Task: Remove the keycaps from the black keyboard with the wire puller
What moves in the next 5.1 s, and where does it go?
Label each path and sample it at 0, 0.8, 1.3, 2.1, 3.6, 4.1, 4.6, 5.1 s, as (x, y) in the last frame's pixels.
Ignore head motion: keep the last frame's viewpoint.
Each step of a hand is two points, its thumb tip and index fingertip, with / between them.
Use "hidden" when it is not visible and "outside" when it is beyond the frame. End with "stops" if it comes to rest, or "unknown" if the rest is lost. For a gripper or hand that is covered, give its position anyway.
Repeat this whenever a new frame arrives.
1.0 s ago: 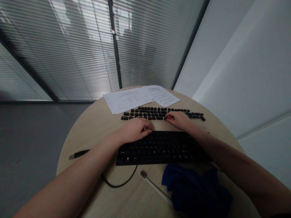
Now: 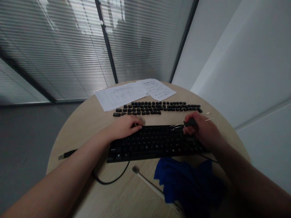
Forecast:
wire keycap puller: (190, 123) (179, 128) (181, 130) (180, 131) (178, 135) (180, 133) (181, 132) (171, 142)
small black keycap: hidden hidden hidden hidden hidden hidden (167, 130) (156, 138)
left hand: (141, 127)/(143, 127) (143, 129)/(144, 129) (143, 128)/(144, 128) (143, 128)/(144, 129) (144, 128)/(144, 128) (143, 128)/(144, 128) (146, 127)/(147, 125) (155, 141)/(156, 140)
right hand: (193, 112)/(185, 123) (181, 121)/(176, 129) (182, 123)/(177, 131) (174, 130)/(175, 138) (170, 140)/(174, 144) (174, 137)/(175, 140) (180, 132)/(176, 135) (177, 147)/(171, 149)

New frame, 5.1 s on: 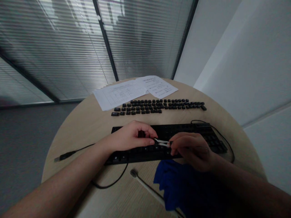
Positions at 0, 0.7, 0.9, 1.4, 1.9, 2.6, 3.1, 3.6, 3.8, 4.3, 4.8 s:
wire keycap puller: (172, 145) (171, 145) (173, 146) hidden hidden hidden hidden (183, 117) (197, 118) (187, 127) (187, 132)
small black keycap: (155, 140) (153, 140) (150, 134) (160, 136) (161, 144) (164, 112) stops
left hand: (155, 143)/(156, 142) (152, 141)/(151, 139) (149, 136)/(148, 135) (157, 142)/(161, 133) (157, 144)/(164, 128) (139, 126)/(139, 127) (141, 130)/(141, 131) (141, 129)/(140, 130) (142, 129)/(141, 130) (143, 128)/(143, 128) (146, 129)/(147, 123)
right hand: (178, 150)/(172, 153) (178, 153)/(171, 156) (184, 155)/(174, 156) (169, 144)/(163, 140) (163, 146)/(161, 144) (166, 113)/(164, 112) (164, 112)/(163, 110) (175, 101)/(172, 106) (203, 100)/(187, 110) (187, 130)/(184, 126) (182, 129)/(182, 132)

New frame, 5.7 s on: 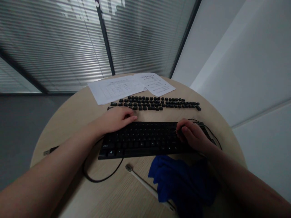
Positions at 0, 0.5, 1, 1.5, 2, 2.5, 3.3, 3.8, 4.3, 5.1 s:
wire keycap puller: (182, 130) (180, 130) (179, 131) (179, 130) (181, 129) (173, 132) (170, 140) hidden hidden hidden
small black keycap: hidden hidden hidden hidden (171, 132) (158, 128) (150, 124) (160, 135) (172, 125) (164, 109)
left hand: (136, 118)/(129, 122) (140, 126)/(135, 124) (140, 126)/(135, 124) (140, 126)/(135, 124) (140, 126)/(135, 124) (152, 132)/(155, 127) (150, 129)/(149, 128) (158, 140)/(160, 137) (148, 137)/(153, 131) (136, 127)/(138, 128)
right hand: (180, 127)/(177, 132) (179, 126)/(176, 133) (176, 128)/(175, 135) (171, 135)/(174, 139) (185, 124)/(180, 129) (178, 135)/(171, 136) (184, 151)/(171, 148) (169, 141)/(162, 135) (175, 125)/(171, 124) (166, 110)/(165, 108)

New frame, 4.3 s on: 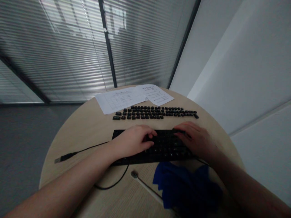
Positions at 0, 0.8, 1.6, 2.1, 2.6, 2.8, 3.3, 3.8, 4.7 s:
wire keycap puller: hidden hidden hidden (192, 128) (189, 133) (189, 132) (188, 134) (186, 132) (189, 137)
small black keycap: (174, 131) (166, 117) stops
left hand: (153, 143)/(157, 137) (141, 134)/(143, 135) (141, 133)/(141, 135) (140, 127)/(140, 131) (144, 131)/(144, 130) (145, 134)/(146, 130) (146, 138)/(147, 130) stops
right hand: (176, 131)/(173, 130) (167, 118)/(166, 116) (185, 111)/(180, 112) (193, 123)/(188, 125) (186, 129)/(186, 135) (184, 131)/(186, 136) (182, 132)/(185, 139) (181, 127)/(183, 135) (182, 140)/(183, 141)

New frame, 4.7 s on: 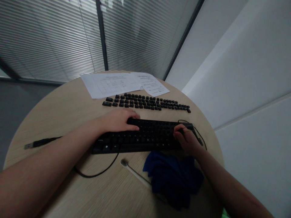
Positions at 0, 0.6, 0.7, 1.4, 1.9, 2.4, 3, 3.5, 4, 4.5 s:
wire keycap puller: (180, 130) (181, 131) (182, 131) (177, 136) (172, 145) (169, 142) hidden hidden hidden hidden
wide black keycap: hidden hidden hidden (165, 132) (156, 140) (155, 135) (155, 129) (160, 145) (169, 111) (165, 110)
left hand: (138, 128)/(139, 121) (138, 128)/(139, 121) (138, 129)/(139, 121) (154, 132)/(156, 124) (157, 146)/(160, 137) (153, 139)/(159, 128) (151, 137)/(159, 120) (157, 153)/(165, 136) (135, 125)/(135, 129) (136, 124)/(135, 127)
right hand: (174, 133)/(174, 134) (176, 132)/(176, 134) (181, 129)/(180, 132) (180, 139)/(176, 140) (176, 151)/(171, 151) (178, 154)/(168, 155) (181, 145)/(170, 139) (165, 146)/(161, 142) (171, 113)/(170, 112) (167, 111)/(165, 109)

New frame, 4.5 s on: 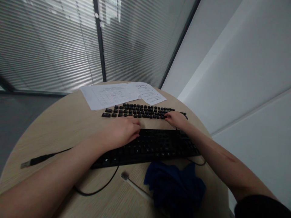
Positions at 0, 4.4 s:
left hand: (137, 134)/(136, 137) (126, 129)/(122, 129)
right hand: (165, 119)/(164, 117) (192, 134)/(191, 134)

